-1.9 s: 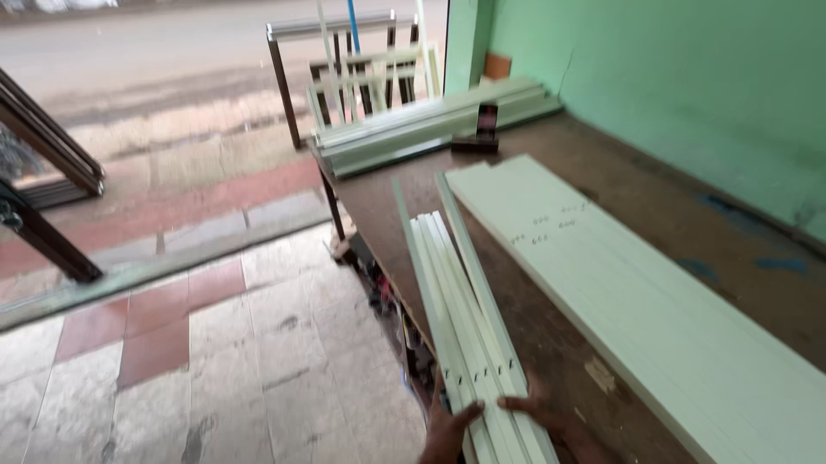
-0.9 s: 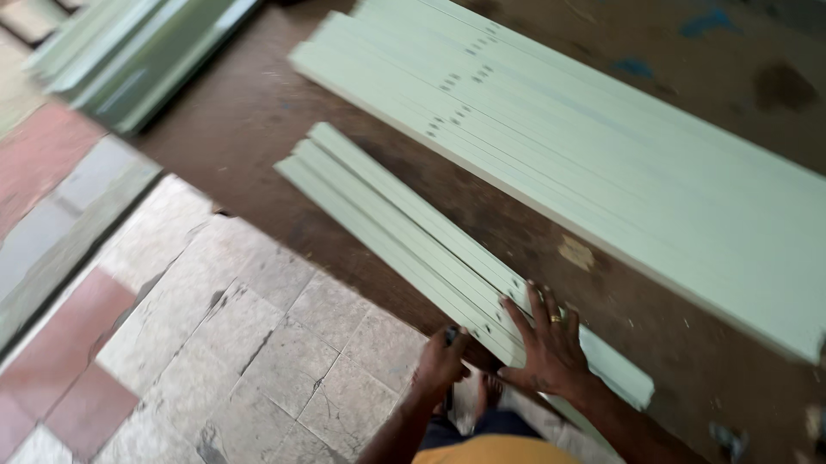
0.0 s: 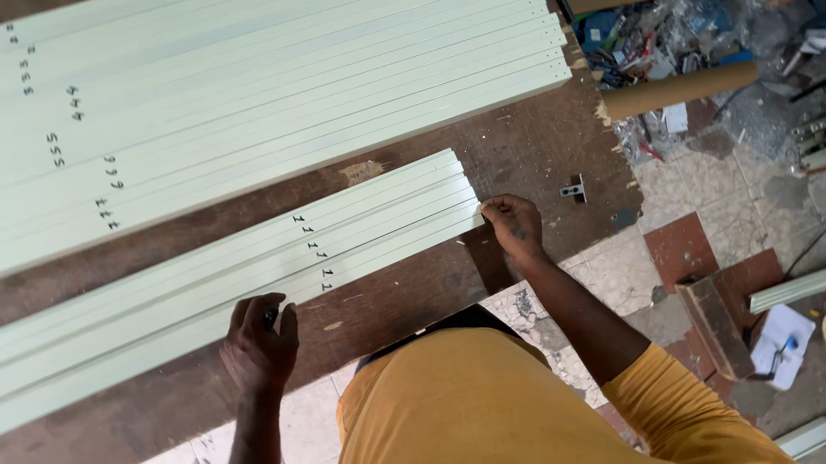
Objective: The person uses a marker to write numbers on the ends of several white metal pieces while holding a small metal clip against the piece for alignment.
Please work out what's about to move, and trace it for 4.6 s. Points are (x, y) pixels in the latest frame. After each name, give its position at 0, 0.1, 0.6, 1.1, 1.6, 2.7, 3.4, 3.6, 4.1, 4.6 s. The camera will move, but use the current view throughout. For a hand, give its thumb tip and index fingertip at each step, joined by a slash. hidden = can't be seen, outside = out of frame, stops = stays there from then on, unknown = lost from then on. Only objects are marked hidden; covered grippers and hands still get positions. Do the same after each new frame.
white metal strip marked 1: (213, 250) (213, 250) (213, 250) (213, 250) (213, 250) (213, 250) (212, 281) (210, 279) (163, 253) (163, 253)
white metal strip marked 1: (219, 263) (219, 263) (219, 263) (219, 263) (219, 263) (219, 263) (213, 298) (211, 296) (167, 272) (167, 272)
white metal strip marked 1: (226, 278) (226, 278) (226, 278) (226, 278) (226, 278) (226, 278) (213, 317) (212, 313) (173, 288) (173, 288)
white metal strip marked 1: (232, 291) (232, 291) (220, 290) (216, 307) (212, 321) (212, 321) (210, 336) (208, 331) (177, 302) (177, 302)
white metal strip marked 1: (239, 305) (239, 305) (219, 303) (195, 324) (157, 373) (157, 373) (189, 362) (197, 351) (185, 313) (185, 313)
white metal strip marked 1: (243, 320) (244, 321) (228, 330) (228, 330) (246, 359) (245, 394) (216, 368) (212, 362) (252, 337) (252, 337)
black marker pen: (270, 316) (270, 312) (269, 317) (217, 334) (244, 375) (251, 409) (263, 356) (267, 340) (457, 256) (537, 222)
left hand: (283, 308)/(279, 303) (285, 305)/(275, 297) (287, 314)/(273, 306) (207, 316)/(208, 307) (260, 362)/(249, 348) (244, 402)/(247, 383) (258, 334)/(256, 328) (278, 336)/(260, 327) (377, 329)/(346, 245) (330, 312)/(329, 228)
right hand: (485, 205)/(484, 204) (484, 209)/(485, 210) (481, 207)/(487, 206) (490, 194)/(494, 193) (494, 215)/(501, 210) (482, 257)/(488, 259) (270, 277)/(269, 247) (273, 274)/(269, 241) (439, 269)/(438, 269) (534, 196)/(528, 168)

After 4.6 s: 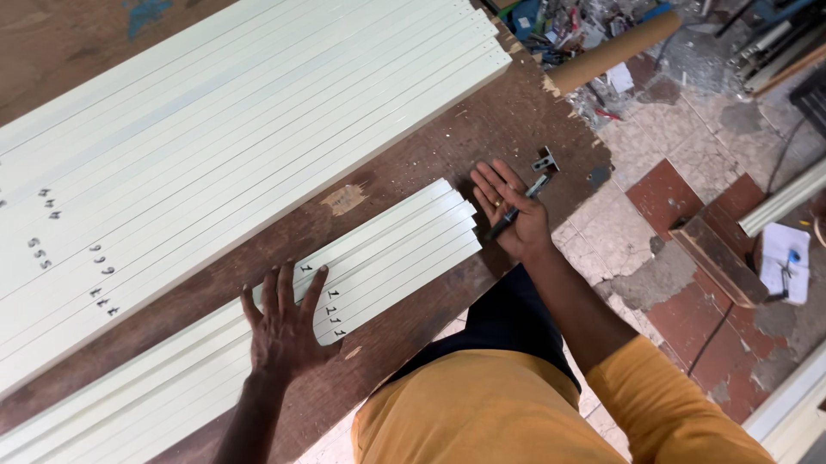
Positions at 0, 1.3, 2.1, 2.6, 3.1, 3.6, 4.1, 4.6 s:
white metal strip marked 1: (265, 380) (194, 412) (195, 421) (199, 421) (192, 419) (193, 416) (199, 417) (202, 417)
black marker pen: (516, 209) (527, 189) (461, 269) (485, 216) (429, 157) (465, 233) (457, 267) (445, 269)
small metal clip: (545, 161) (523, 196) (433, 274) (431, 275) (428, 278) stops
black marker cap: (496, 231) hidden hidden (497, 248) (432, 197) (402, 182) stops
left hand: (341, 347)/(320, 265) (357, 307)/(357, 306) (429, 286)/(422, 274) (426, 286)/(420, 277) (423, 290)/(419, 280) (423, 289)/(417, 278) stops
right hand: (507, 185)/(495, 161) (536, 202)/(530, 185) (450, 280)/(443, 263) (482, 202)/(463, 212) (422, 153)/(420, 166) (443, 245)/(445, 237) (439, 274)/(442, 261) (431, 281)/(434, 268)

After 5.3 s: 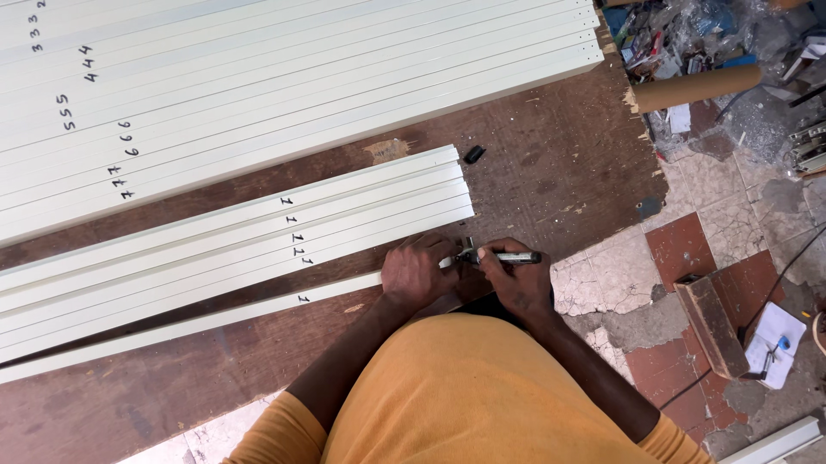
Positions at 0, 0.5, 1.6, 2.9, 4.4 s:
white metal strip marked 1: (223, 289) (223, 289) (230, 304) (229, 301) (223, 323)
white metal strip marked 1: (222, 318) (220, 318) (219, 337) stops
black marker pen: (508, 256) (487, 249) (498, 249) (500, 244) (518, 227)
small metal clip: (465, 254) (461, 251) (473, 243) (462, 243) (462, 233)
left hand: (460, 267)/(454, 251) (451, 266)/(448, 252) (449, 258)/(446, 237) (461, 258)/(457, 242) (458, 242)/(457, 230)
right hand: (482, 252)/(482, 251) (468, 255)/(471, 242) (487, 251)/(488, 232) (477, 250)/(485, 241) (487, 227)/(485, 210)

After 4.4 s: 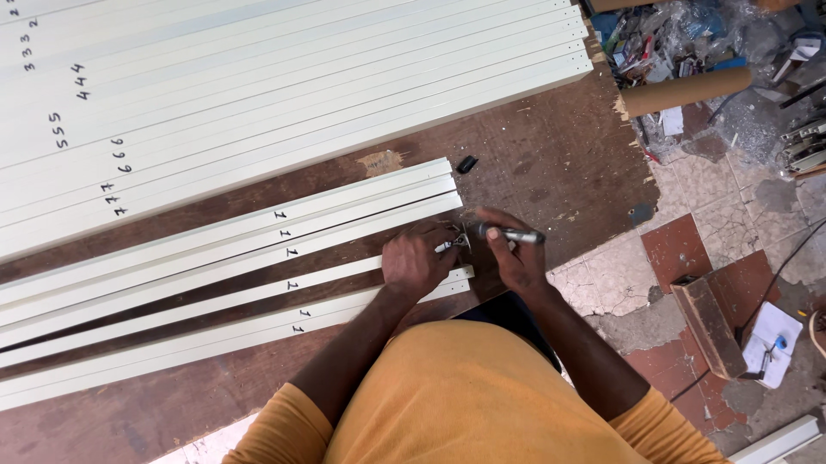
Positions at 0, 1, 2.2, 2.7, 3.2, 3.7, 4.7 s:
white metal strip marked 1: (206, 277) (206, 277) (206, 281) (191, 299) (191, 296) (192, 296) (188, 310)
white metal strip marked 1: (210, 305) (211, 305) (202, 326) stops
black marker pen: (514, 235) (493, 228) (503, 225) (457, 251) (484, 237) (465, 241) (486, 228)
small metal clip: (458, 241) (454, 241) (469, 222) (438, 235) (442, 236) (436, 240) (455, 225)
left hand: (455, 250)/(453, 239) (447, 257)/(447, 238) (426, 251)/(427, 227) (439, 249)/(435, 235) (437, 250)/(434, 238) (436, 248)/(431, 239) (413, 239)/(414, 218)
right hand: (483, 235)/(481, 218) (462, 237)/(476, 235) (476, 235)/(479, 212) (452, 259)/(446, 232) (456, 243)/(462, 233) (447, 250)/(445, 234) (465, 233)/(468, 214)

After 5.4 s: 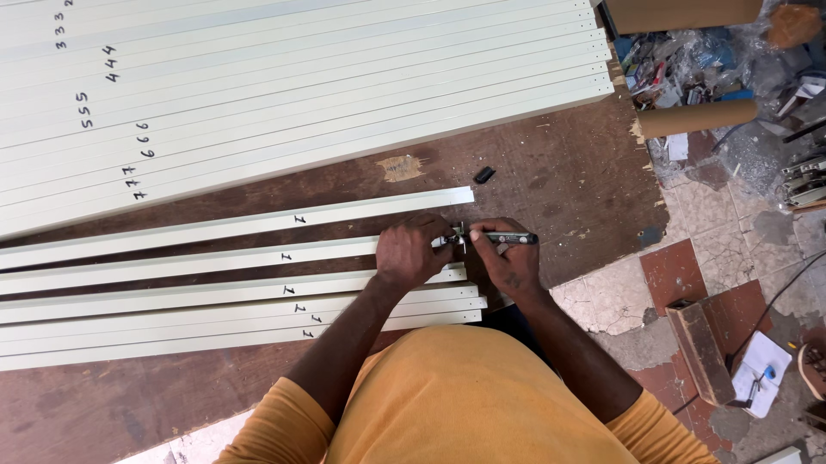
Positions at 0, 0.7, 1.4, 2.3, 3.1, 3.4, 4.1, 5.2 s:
white metal strip marked 1: (214, 231) (214, 231) (214, 231) (196, 245) (195, 247) (193, 245) (203, 246) (204, 236)
black marker pen: (506, 237) (475, 239) (522, 219) (501, 218) (468, 219) (489, 210) (504, 218) (476, 219)
small metal clip: (457, 238) (448, 240) (494, 215) (452, 222) (441, 225) (450, 221) (481, 212) (463, 214)
left hand: (449, 248)/(446, 233) (451, 247)/(443, 234) (452, 264)/(447, 245) (445, 229)/(443, 220) (437, 231)/(436, 218) (442, 230)/(440, 220) (429, 253)/(433, 210) (421, 231)/(424, 207)
right hand: (478, 232)/(476, 225) (458, 245)/(461, 230) (498, 223)/(504, 206) (478, 216)/(477, 198) (453, 228)/(452, 213) (467, 205)/(469, 196) (488, 221)/(494, 202) (471, 222)/(467, 204)

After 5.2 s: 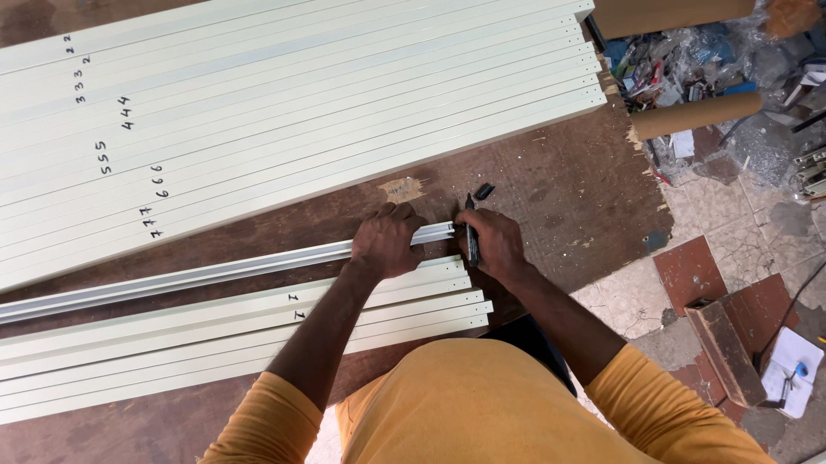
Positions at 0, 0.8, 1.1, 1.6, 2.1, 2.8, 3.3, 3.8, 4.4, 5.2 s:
white metal strip marked 1: (209, 312) (209, 312) (209, 312) (209, 312) (209, 312) (205, 294) (203, 289) (204, 291) (198, 294) (207, 295)
black marker pen: (471, 235) (483, 224) (456, 229) (454, 223) (476, 221) (503, 232) (484, 236) (473, 241) (474, 234) (477, 235)
small metal clip: (458, 231) (443, 233) (438, 232) (448, 225) (458, 218) (482, 230) (462, 236) (457, 235) (446, 239) (446, 241)
left hand: (418, 250)/(419, 227) (440, 246)/(436, 220) (429, 234)/(418, 230) (430, 230)/(425, 220) (427, 228)/(436, 201) (446, 276)/(429, 236) (434, 253)/(427, 239) (433, 251)/(424, 237) (435, 255)/(431, 226) (440, 247)/(443, 225)
right hand: (466, 237)/(461, 220) (458, 229)/(462, 223) (447, 234)/(450, 219) (441, 231)/(445, 219) (473, 230)/(474, 209) (489, 240)/(499, 223) (475, 248)/(479, 227) (465, 246)/(463, 230) (462, 244)/(463, 225) (457, 240)/(462, 230)

